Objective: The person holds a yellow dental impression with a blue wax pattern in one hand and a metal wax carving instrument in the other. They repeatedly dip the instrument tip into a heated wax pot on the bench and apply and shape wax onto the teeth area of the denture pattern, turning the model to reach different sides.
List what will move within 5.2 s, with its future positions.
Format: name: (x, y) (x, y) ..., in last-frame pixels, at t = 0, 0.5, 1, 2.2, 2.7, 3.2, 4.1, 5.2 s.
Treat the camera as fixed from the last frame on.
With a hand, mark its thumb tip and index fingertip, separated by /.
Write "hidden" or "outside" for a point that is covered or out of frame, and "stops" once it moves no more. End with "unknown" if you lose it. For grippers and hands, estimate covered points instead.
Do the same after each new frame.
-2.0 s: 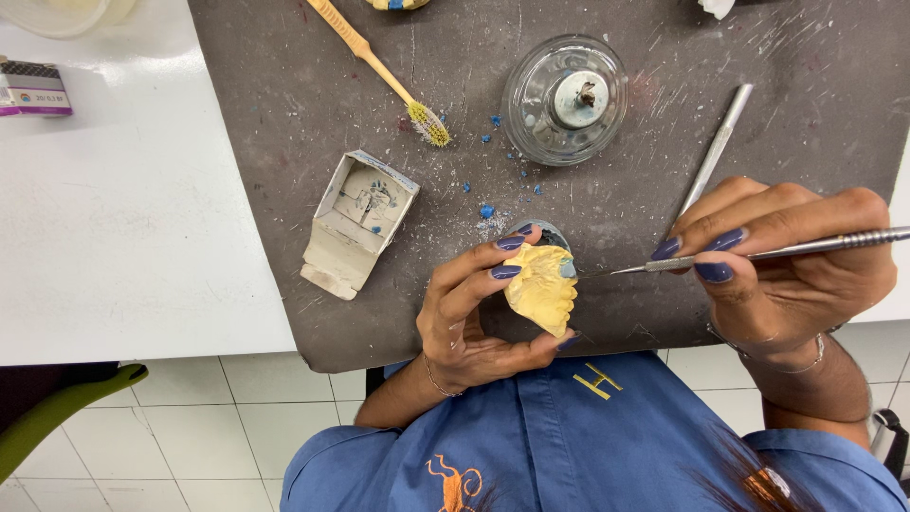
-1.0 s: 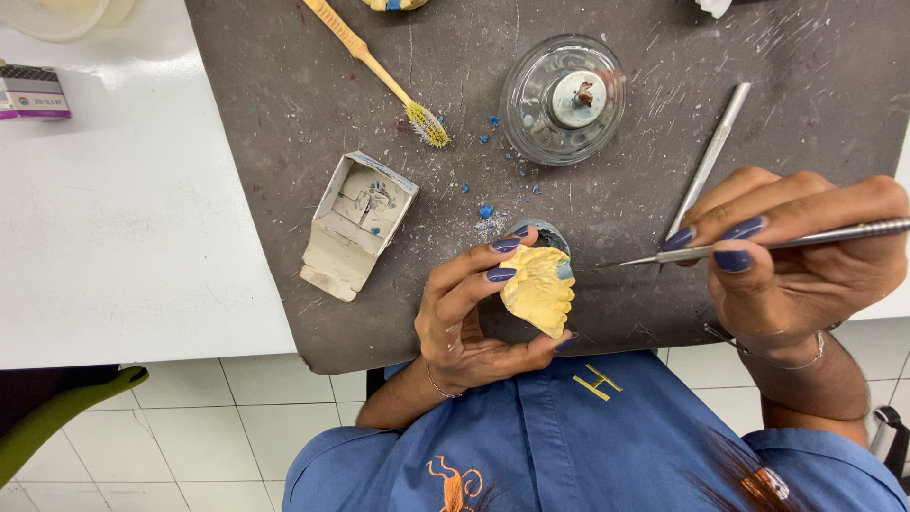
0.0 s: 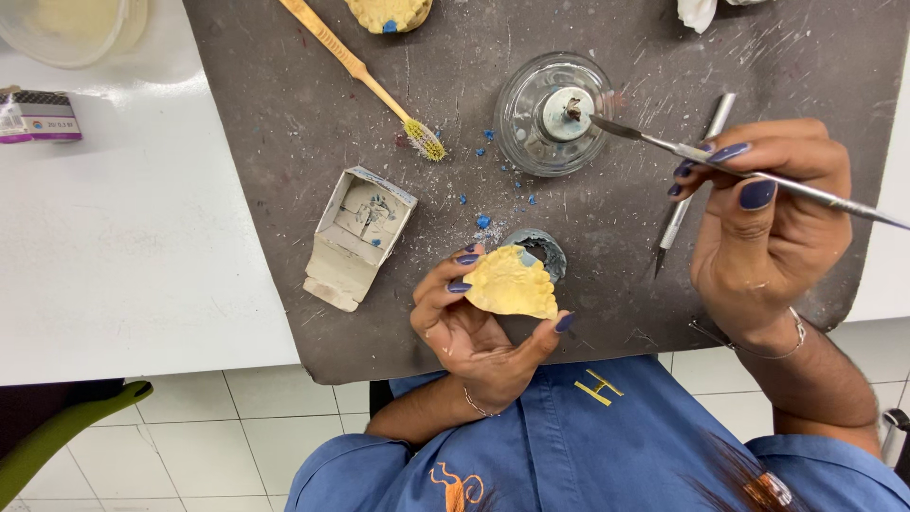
yellow dental cast with blue wax tooth: (510, 284) (538, 317) (551, 359) (537, 379) (545, 385) (547, 387) (542, 400) (545, 417)
double-ended metal wax spatula: (754, 175) (739, 159) (751, 172) (735, 179) (741, 186) (745, 184) (748, 194) (693, 330)
left hand: (560, 325)/(460, 291) (589, 354)/(487, 324) (609, 392)/(502, 370) (594, 407)/(492, 389) (599, 431)/(492, 388) (605, 436)/(496, 383) (603, 427)/(492, 417) (603, 451)/(496, 435)
right hand: (754, 191)/(742, 164) (743, 171)/(728, 145) (742, 183)/(733, 161) (701, 182)/(705, 154) (706, 188)/(705, 163) (713, 188)/(712, 159) (711, 197)/(722, 165) (662, 328)/(655, 314)

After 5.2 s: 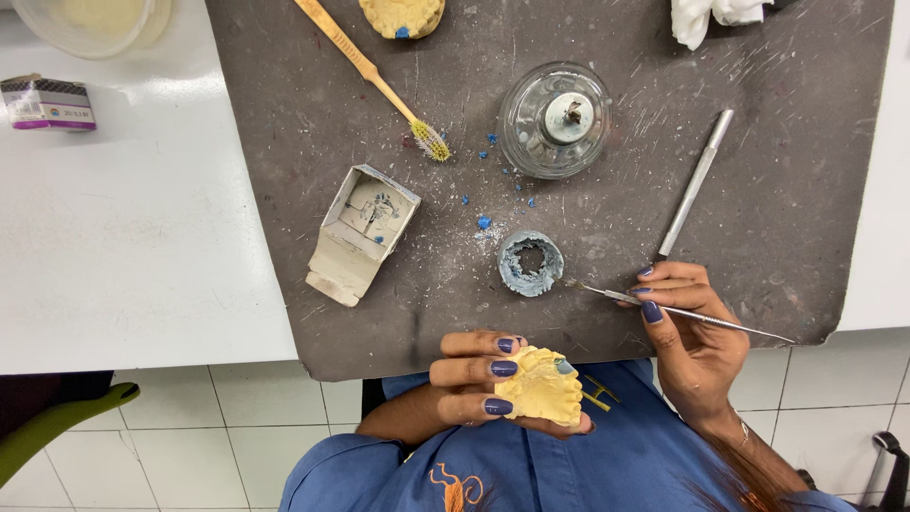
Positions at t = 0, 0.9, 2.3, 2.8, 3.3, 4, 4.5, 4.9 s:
yellow dental cast with blue wax tooth: (542, 385) (524, 380) (534, 308) (532, 306) (507, 300) (513, 312) (530, 304) (533, 300)
double-ended metal wax spatula: (680, 311) (685, 312) (713, 289) (742, 285) (705, 267) (698, 277) (688, 332) (683, 337)
left hand: (594, 419)/(497, 398) (581, 409)/(477, 396) (563, 351)/(512, 313) (580, 347)/(494, 320) (495, 351)/(469, 314) (497, 351)/(467, 318) (519, 341)/(488, 316) (523, 337)/(494, 315)
right hand: (651, 310)/(645, 297) (668, 311)/(660, 305) (706, 306)/(701, 278) (718, 299)/(715, 277) (698, 273)/(690, 258) (697, 279)/(693, 261) (654, 340)/(658, 304) (644, 339)/(647, 308)

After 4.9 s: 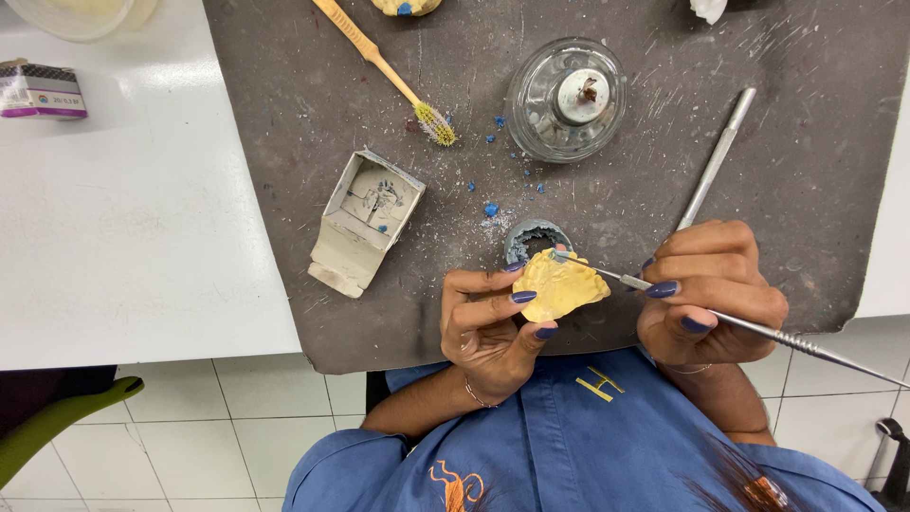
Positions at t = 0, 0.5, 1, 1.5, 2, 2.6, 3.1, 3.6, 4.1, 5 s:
yellow dental cast with blue wax tooth: (560, 284) (514, 299) (538, 286) (545, 285) stops
double-ended metal wax spatula: (732, 320) (724, 280) (760, 280) (715, 316) (717, 315) (711, 316) (705, 314) (709, 313) stops
left hand: (549, 323)/(518, 300) (497, 343)/(466, 311) (523, 325)/(488, 296) (537, 325)/(504, 301) stops
right hand: (691, 323)/(689, 290) (661, 267)/(651, 261) (750, 284)/(730, 263) (681, 320)/(678, 289) (679, 320)/(674, 290) (679, 319)/(673, 290) (673, 316)/(670, 289) (682, 317)/(677, 289) (686, 315)/(689, 285) (684, 316)/(686, 289)

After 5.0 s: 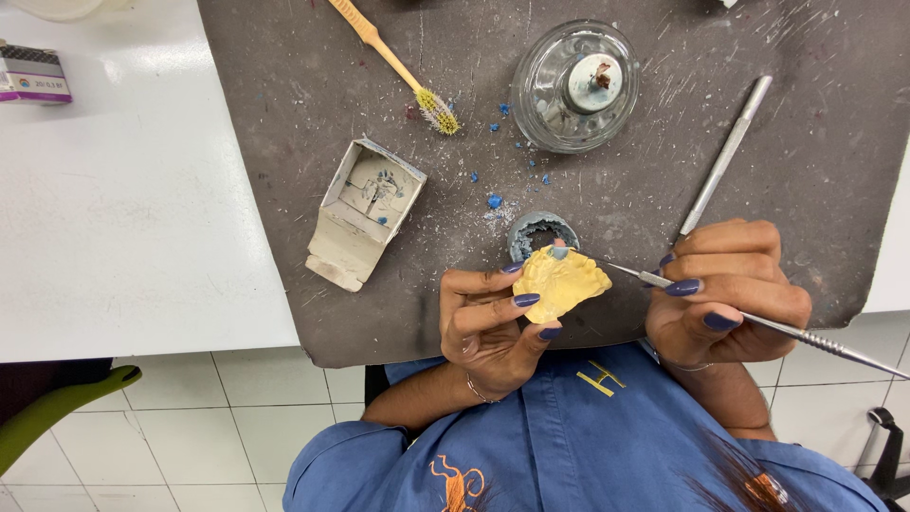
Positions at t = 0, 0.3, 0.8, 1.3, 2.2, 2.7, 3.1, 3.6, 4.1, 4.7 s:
yellow dental cast with blue wax tooth: (560, 282) (561, 281) (562, 279) (560, 287) (571, 277) (573, 280) (571, 264) (577, 255) (581, 266) (588, 264)
double-ended metal wax spatula: (746, 314) (740, 313) (742, 308) (801, 293) (693, 279) (713, 290) (806, 311) (793, 282) (763, 337) (737, 326)
left hand: (553, 324)/(521, 301) (552, 321)/(520, 299) (555, 320)/(522, 297) (533, 322)/(508, 290) (546, 316)/(542, 234) (564, 323)/(538, 246) (551, 305)/(542, 226) (560, 303)/(543, 218) (565, 309)/(543, 233) (585, 309)/(554, 237)
right hand: (717, 321)/(716, 290) (711, 317)/(711, 285) (716, 312)/(719, 281) (786, 307)/(787, 281) (655, 297)/(677, 282) (703, 338)/(711, 292) (802, 344)/(777, 292) (818, 320)/(786, 279) (771, 377)/(757, 327) (727, 356)/(719, 307)

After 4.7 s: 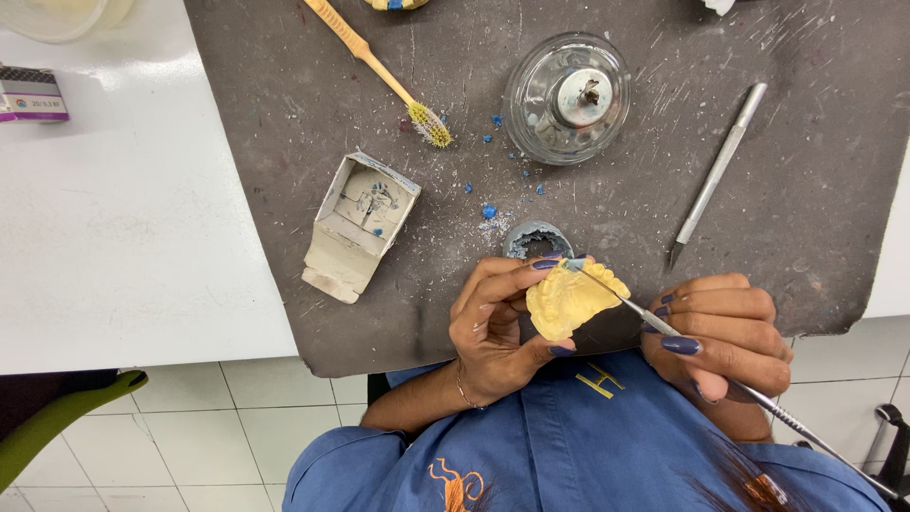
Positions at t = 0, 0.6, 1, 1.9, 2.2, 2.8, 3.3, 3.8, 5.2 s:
yellow dental cast with blue wax tooth: (573, 296) (571, 301) (558, 312) (540, 317) (544, 319) (525, 324) (515, 308) stops
double-ended metal wax spatula: (718, 370) (778, 231) (787, 308) (606, 236) stops
silver craft scalpel: (715, 175) (715, 175) (715, 175) (787, 215) (775, 322) (672, 397) (654, 391) (639, 381) (630, 383)
left hand: (570, 341)/(539, 268) (557, 349)/(536, 272) (553, 361)/(523, 283) (534, 370)/(507, 290) (538, 375)/(506, 291) (523, 379)/(491, 300) (521, 361)/(481, 290) (530, 357)/(491, 291) (529, 364)/(489, 296)
right hand: (710, 396)/(704, 343) (758, 258)/(728, 262) (842, 317)/(776, 290) (706, 225)/(707, 208) (701, 300)/(725, 286) (587, 360)/(623, 348) (578, 354)/(615, 326) (565, 351)/(596, 334) (557, 347)/(588, 336)

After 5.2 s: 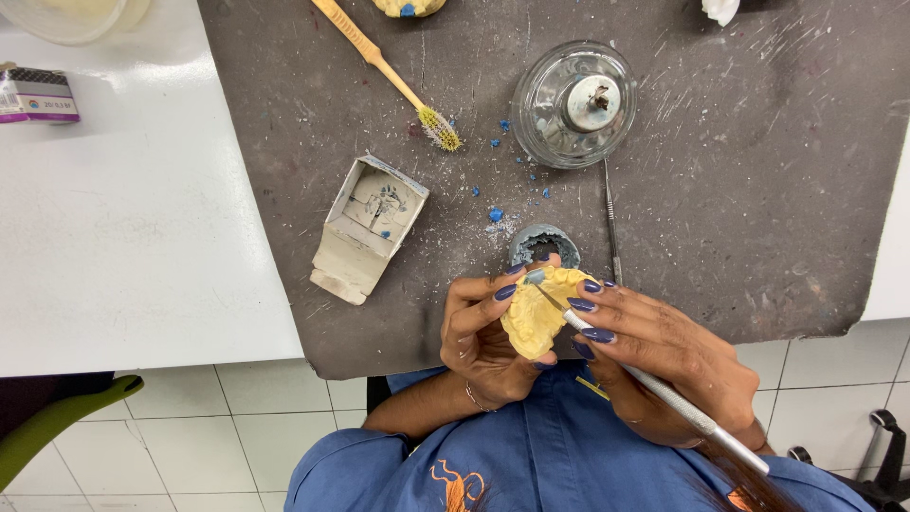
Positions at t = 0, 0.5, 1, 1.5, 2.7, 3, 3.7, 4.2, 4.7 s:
yellow dental cast with blue wax tooth: (542, 309) (543, 310) (543, 310) (543, 312) (560, 329) (555, 325) (560, 332) (562, 322) (559, 321)
silver craft scalpel: (647, 380) (647, 381) (648, 377) (664, 383) (761, 390) (689, 428) (651, 447) (648, 435) (640, 432)
left hand: (553, 360)/(512, 294) (554, 359)/(514, 296) (554, 359)/(512, 297) (553, 360)/(514, 296) (550, 374)/(522, 303) (563, 378)/(503, 307) (555, 374)/(503, 302) (552, 360)/(505, 302) (549, 357)/(504, 310)
right hand: (581, 344)/(612, 331) (578, 343)/(610, 333) (580, 343)/(608, 330) (591, 349)/(629, 336) (693, 364)/(731, 333) (610, 379)/(650, 372) (581, 413)/(614, 395) (577, 398)/(607, 380) (567, 396)/(598, 377)

